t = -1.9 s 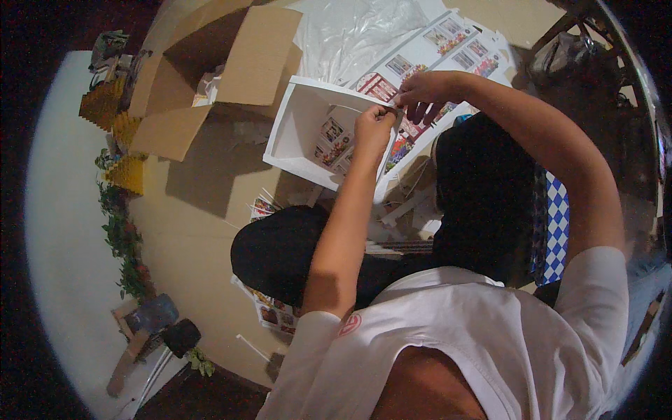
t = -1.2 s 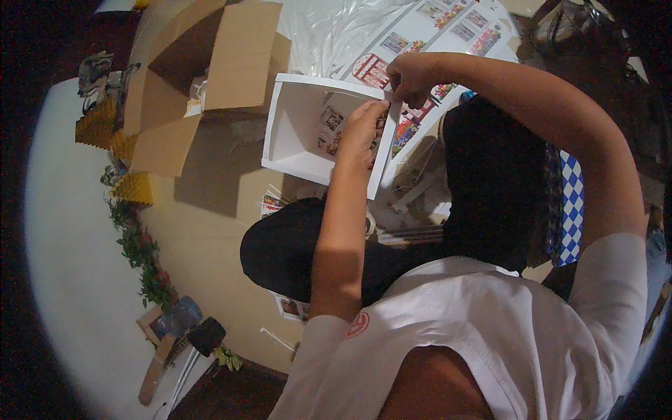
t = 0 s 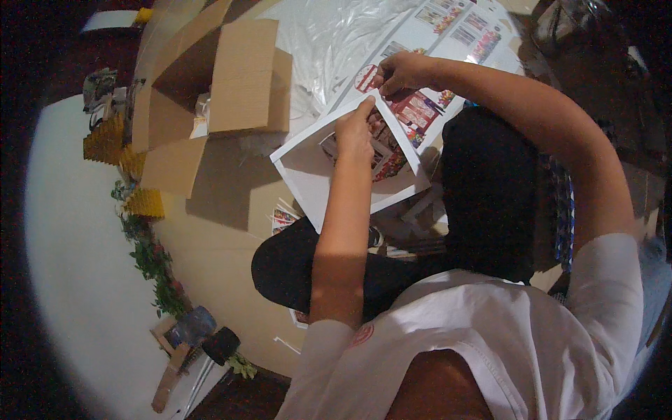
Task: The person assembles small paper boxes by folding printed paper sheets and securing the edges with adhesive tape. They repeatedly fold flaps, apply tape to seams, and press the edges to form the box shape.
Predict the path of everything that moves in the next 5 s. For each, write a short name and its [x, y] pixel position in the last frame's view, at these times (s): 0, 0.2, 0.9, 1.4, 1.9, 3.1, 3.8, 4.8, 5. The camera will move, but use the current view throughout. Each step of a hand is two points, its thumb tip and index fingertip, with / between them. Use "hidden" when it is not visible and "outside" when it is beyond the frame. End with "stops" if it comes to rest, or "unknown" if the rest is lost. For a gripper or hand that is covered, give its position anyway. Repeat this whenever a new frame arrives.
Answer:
paper box printed with house doors and windows: [349, 160] [351, 162] [365, 153] [361, 156] [363, 155] [359, 170] stops
left hand: [371, 96]/[369, 99] [368, 101]/[366, 103] [362, 104]/[363, 110] [359, 105]/[360, 110] [360, 104]/[361, 108] [383, 100]/[386, 102] [381, 100]/[385, 99] [374, 102]/[382, 106] [375, 103]/[382, 106]
right hand: [381, 94]/[378, 89] [408, 64]/[404, 63] [481, 124]/[482, 124] [485, 135]/[484, 133] [480, 138]/[480, 142] [391, 101]/[402, 87] [388, 96]/[402, 85] [385, 95]/[395, 98] [386, 98]/[397, 102]

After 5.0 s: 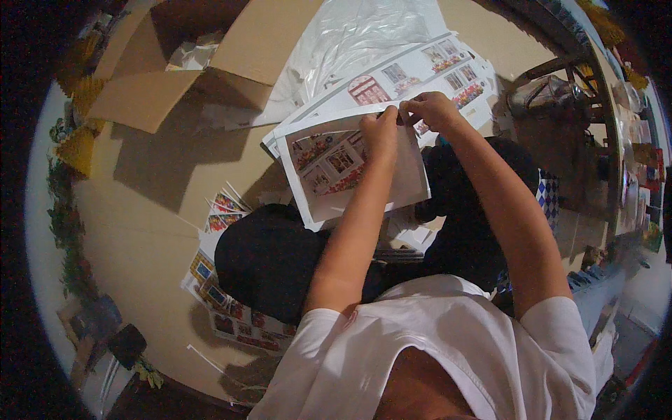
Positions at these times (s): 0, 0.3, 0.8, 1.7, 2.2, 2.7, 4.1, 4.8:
paper box printed with house doors and windows: [352, 166] [352, 165] [348, 160] [339, 154] [356, 128] [408, 128] [376, 182] [365, 161]
left hand: [393, 107]/[394, 113] [399, 104]/[397, 111] [386, 127]/[377, 123] [252, 199]/[241, 178] [255, 201]/[253, 186] [311, 193]/[327, 178] [322, 167]/[309, 158] [333, 219]/[329, 214]
right hand: [404, 107]/[408, 114] [409, 133]/[416, 123] [415, 151]/[422, 138] [477, 122]/[477, 110] [479, 115]/[469, 115] [375, 186]/[373, 177] [419, 129]/[417, 126] [414, 181]/[416, 177]

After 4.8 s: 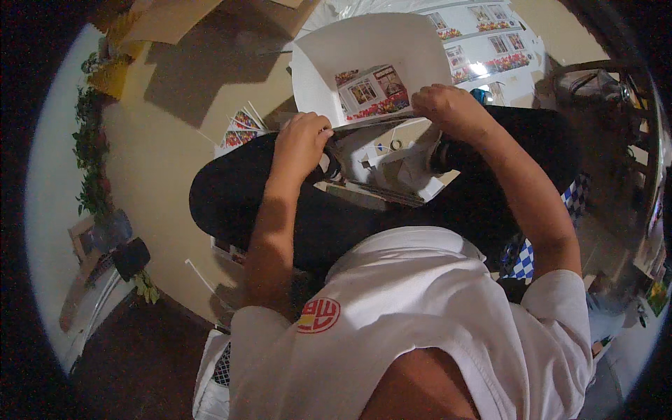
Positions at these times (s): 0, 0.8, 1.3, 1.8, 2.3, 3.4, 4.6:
paper box printed with house doors and windows: [371, 79] [372, 76] [351, 64] [355, 83] [379, 96] [385, 110] [339, 66]
left hand: [328, 132]/[325, 128] [357, 123]/[351, 119] [307, 80]/[306, 78] [294, 68]/[294, 66] [383, 60]/[373, 56] [366, 54]/[366, 48] [451, 117]/[438, 109]
right hand: [423, 110]/[426, 107] [413, 105]/[413, 99] [411, 71]/[407, 44] [410, 67]/[411, 63] [401, 53]/[403, 56] [398, 60]/[391, 50] [437, 82]/[429, 70]

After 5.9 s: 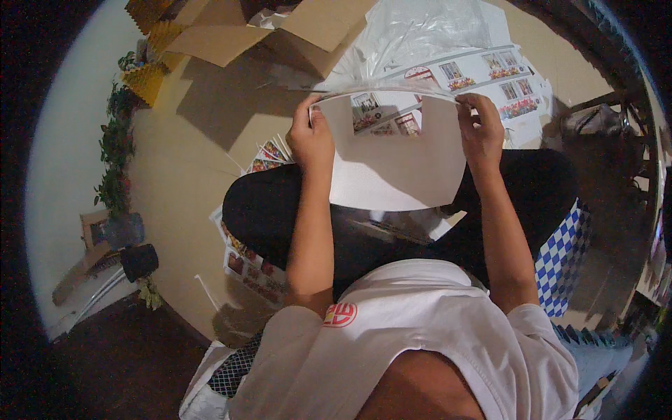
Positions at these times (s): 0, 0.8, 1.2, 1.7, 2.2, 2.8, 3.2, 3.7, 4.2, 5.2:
paper box printed with house doors and windows: [388, 145] [401, 109] [409, 103] [411, 101] [401, 97] [398, 146] [391, 126] [392, 130] [391, 128] [384, 141]
left hand: [316, 112]/[316, 100] [314, 126]/[312, 114] [308, 124]/[308, 116] [304, 129]/[304, 122] [311, 130]/[307, 126] [325, 105]/[326, 95] [330, 106]/[325, 91] [330, 123]/[325, 113] [329, 119]/[321, 109] [395, 119]/[395, 114]
right hand: [464, 110]/[464, 102] [481, 148]/[486, 146] [478, 152]/[481, 151] [480, 153]/[486, 154] [485, 150]/[490, 154] [475, 123]/[481, 116] [454, 133]/[466, 119] [450, 140]/[458, 128] [452, 139]/[460, 127] [430, 130]/[431, 118]

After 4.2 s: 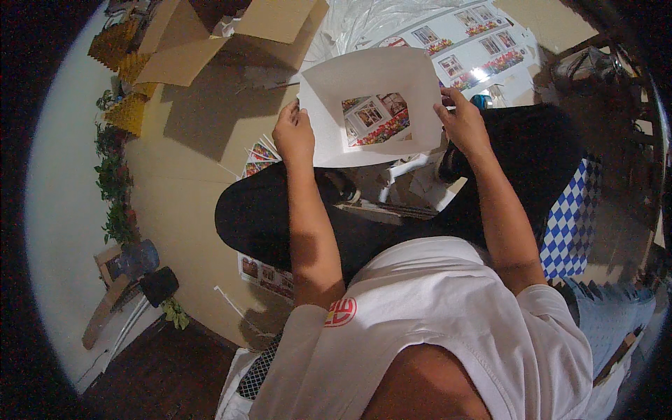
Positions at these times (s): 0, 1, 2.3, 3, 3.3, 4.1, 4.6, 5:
paper box printed with house doors and windows: [370, 107] [360, 123] [375, 137] [379, 134] [376, 133] [370, 135] stops
left hand: [304, 111]/[294, 103] [367, 98]/[367, 93] [397, 104]/[386, 93] [386, 92]/[383, 87] [384, 91]/[382, 88] [379, 94]/[384, 89] [387, 99]/[388, 94] [395, 123]/[394, 100]
right hand: [436, 106]/[443, 92] [406, 102]/[405, 89] [409, 88]/[403, 80] [408, 95]/[400, 83] [408, 104]/[400, 87] [411, 101]/[405, 84] [416, 105]/[410, 89] [418, 108]/[420, 94]

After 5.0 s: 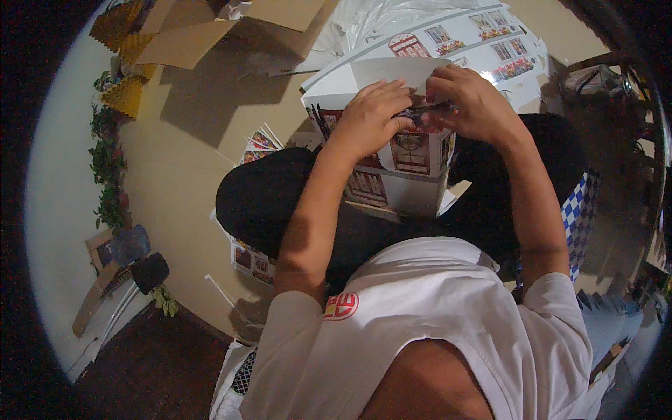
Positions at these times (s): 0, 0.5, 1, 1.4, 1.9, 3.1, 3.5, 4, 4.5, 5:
paper box printed with house doors and windows: [382, 136] [383, 137] [391, 134] [397, 133] [398, 133] [392, 141] [383, 144] [383, 141] [380, 140] [385, 84]
left hand: [410, 124]/[410, 100] [409, 125]/[410, 105] [416, 107]/[411, 94] [428, 106]/[421, 102] [423, 100]/[419, 106] [365, 94]/[359, 94] [350, 96]/[346, 103] [349, 100]/[356, 93] [326, 117]/[327, 110] [301, 80]/[313, 73]
right hand: [436, 112]/[440, 98] [438, 120]/[434, 106] [447, 107]/[441, 89] [442, 112]/[438, 92] [435, 112]/[434, 96] [442, 110]/[441, 96] [409, 113]/[402, 88] [390, 120]/[403, 107] [410, 116]/[421, 109] [439, 110]/[442, 105]

